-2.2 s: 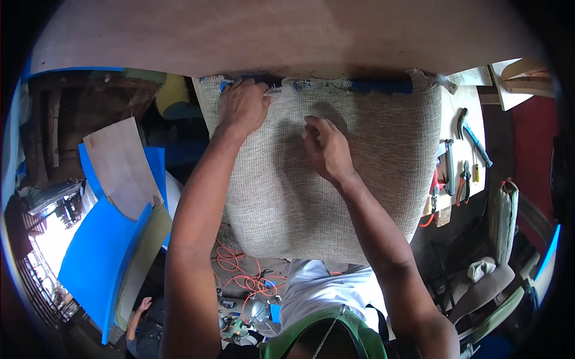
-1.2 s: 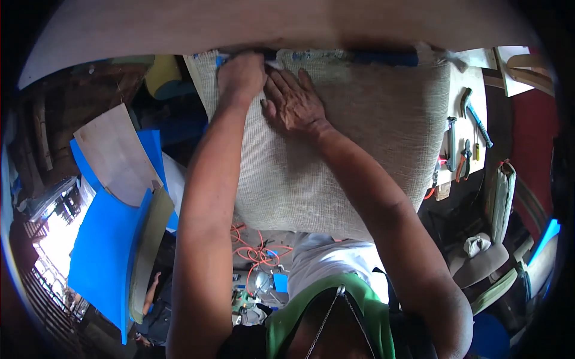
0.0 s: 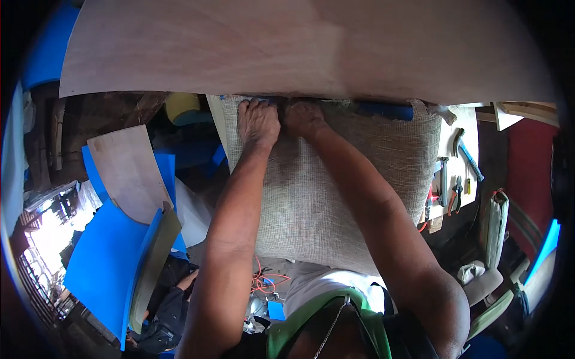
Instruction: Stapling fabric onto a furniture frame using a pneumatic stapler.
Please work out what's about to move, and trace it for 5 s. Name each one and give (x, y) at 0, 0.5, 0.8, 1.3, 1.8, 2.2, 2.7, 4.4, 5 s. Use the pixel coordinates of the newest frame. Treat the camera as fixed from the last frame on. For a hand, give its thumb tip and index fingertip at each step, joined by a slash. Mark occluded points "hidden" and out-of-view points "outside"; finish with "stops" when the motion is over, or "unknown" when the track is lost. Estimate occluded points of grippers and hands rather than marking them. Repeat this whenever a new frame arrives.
left hand: (269, 114)/(271, 112) (275, 115)/(271, 109) (292, 109)/(284, 100) (287, 116)/(288, 102) (290, 111)/(291, 100) (290, 111)/(285, 104) (288, 112)/(286, 106) (282, 117)/(279, 111) (278, 116)/(275, 110)
right hand: (287, 119)/(291, 119) (298, 140)/(301, 122) (296, 139)/(298, 114) (294, 140)/(297, 116) (295, 138)/(299, 115) (295, 140)/(299, 115) (296, 136)/(299, 113) (294, 132)/(293, 110) (417, 190)/(421, 175)

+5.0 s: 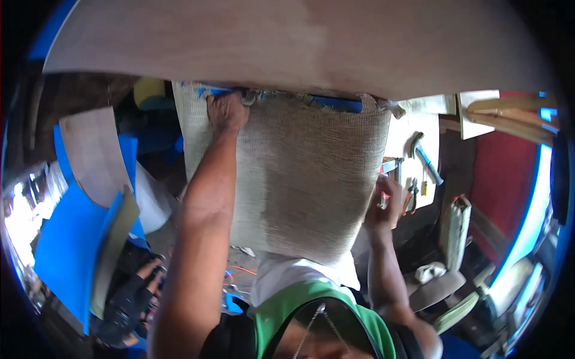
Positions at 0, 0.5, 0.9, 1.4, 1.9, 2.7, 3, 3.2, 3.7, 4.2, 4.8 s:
red and silver pneumatic stapler: (389, 176) (402, 177) (443, 181) (288, 104) (286, 113) (275, 101) (271, 101) (272, 102) (286, 109) (281, 105) (272, 101)
left hand: (242, 107)/(240, 101) (250, 101)/(248, 99) (254, 97)/(255, 99) (263, 88)/(263, 84) (260, 104)/(261, 100) (255, 100)/(254, 95) (245, 105)/(245, 99) (247, 101)/(247, 98) (250, 98)/(248, 93) (252, 99)/(251, 96) (252, 95)/(251, 90)
right hand: (369, 189)/(374, 174) (383, 187)/(393, 180) (430, 212)/(437, 200) (296, 117)/(301, 87) (295, 120)/(297, 97) (291, 100)/(295, 95) (290, 102)/(296, 97) (292, 101)/(294, 96) (288, 118)/(287, 98) (291, 111)/(296, 93) (286, 105)/(290, 92)

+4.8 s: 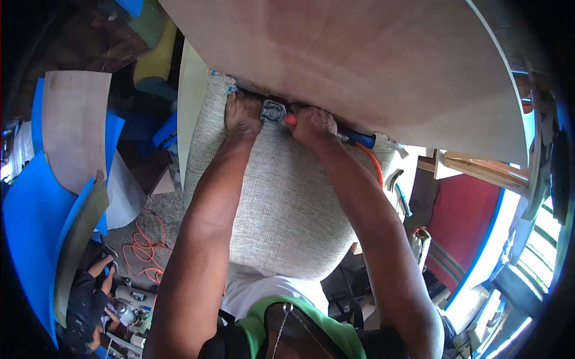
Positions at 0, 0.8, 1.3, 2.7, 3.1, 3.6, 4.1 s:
red and silver pneumatic stapler: (280, 115) (396, 224) (365, 200) (381, 201) stops
beige woven upholstery fabric: (282, 180) (284, 188) (288, 191) (280, 187) stops
left hand: (258, 104)/(258, 98) (257, 103)/(252, 95) (329, 129)/(319, 126) (334, 140)/(337, 132) (330, 199)/(331, 180) (334, 180)/(338, 157) (339, 173)/(344, 153)
right hand: (295, 122)/(299, 110) (387, 234)/(393, 227) (356, 212)/(369, 197) (342, 173)/(349, 154) (344, 171)/(352, 151) (343, 170)/(349, 153) (346, 165)/(348, 149)

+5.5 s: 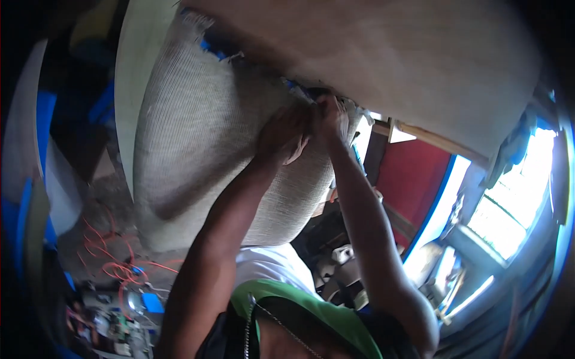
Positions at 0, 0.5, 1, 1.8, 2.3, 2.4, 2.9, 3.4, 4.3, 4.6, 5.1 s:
beige woven upholstery fabric: (238, 148) (236, 148) (231, 147) (231, 147) (223, 148) (225, 148) (241, 148) (243, 146) (253, 149) (258, 149) (264, 156)
left hand: (308, 133)/(307, 110) (312, 134)/(313, 111) (312, 133)/(311, 113) (315, 134)/(314, 113) (315, 126)/(311, 107) (312, 126)/(307, 110) (311, 120)/(315, 96) (308, 108)/(315, 92) (336, 99)/(319, 97) (346, 95)/(331, 101) (341, 103)/(332, 98)
right hand: (315, 108)/(319, 99) (325, 100)/(327, 95) (318, 109)/(322, 102) (319, 102)/(324, 94) (313, 92)/(313, 88) (313, 95)/(316, 92) (317, 126)/(323, 107) (312, 123)/(320, 100) (336, 126)/(348, 114) stops

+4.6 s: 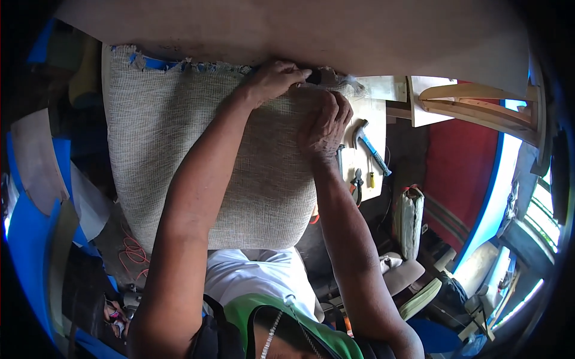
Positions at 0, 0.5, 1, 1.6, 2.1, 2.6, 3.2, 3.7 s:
left hand: (314, 72)/(302, 84) (313, 83)/(305, 80) (314, 97)/(309, 80) (308, 83)/(309, 80) (312, 82)/(314, 79) (320, 84)/(321, 83) (326, 132)/(316, 101) (339, 137)/(317, 92)
right hand: (313, 110)/(324, 91) (311, 109)/(321, 89) (314, 107)/(327, 89) (315, 89)/(339, 81) (317, 90)/(343, 98) (317, 91)/(344, 90) (330, 92)/(346, 99) (335, 85)/(339, 88)

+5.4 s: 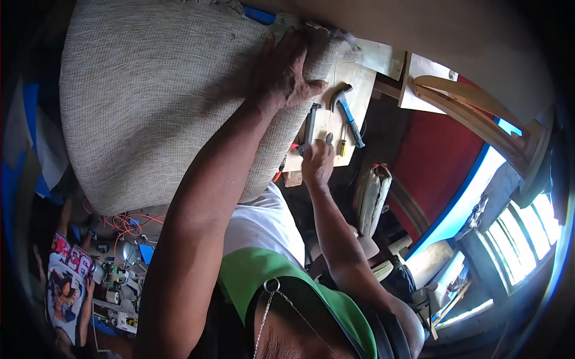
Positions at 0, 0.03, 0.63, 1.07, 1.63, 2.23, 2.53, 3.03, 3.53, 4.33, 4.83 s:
red and silver pneumatic stapler: (306, 131) (303, 132) (340, 134) (373, 46) (314, 21) (302, 18) (316, 18) (328, 13) (307, 19) (380, 137) (393, 100)
beige woven upholstery fabric: (193, 101) (189, 103) (183, 101) (188, 109) (190, 117) (191, 112) (189, 111) (188, 111) (187, 114) (187, 97) (191, 96)
left hand: (320, 79)/(309, 33) (319, 79)/(308, 34) (325, 80)/(308, 32) (332, 81)/(313, 35) (332, 80)/(315, 40) (333, 86)/(317, 39) (329, 80)/(312, 37) (332, 79)/(313, 38) (332, 79)/(311, 38) (325, 76)/(307, 27) (332, 73)/(331, 36)
right hand: (306, 148)/(319, 139) (299, 148)/(310, 137) (329, 153)/(339, 151) (372, 70)/(375, 70) (313, 33)/(338, 39) (304, 31)/(336, 39) (311, 30)/(340, 40) (318, 19)/(347, 41) (303, 28)/(328, 32) (369, 148)/(367, 154) (387, 121)/(390, 115)

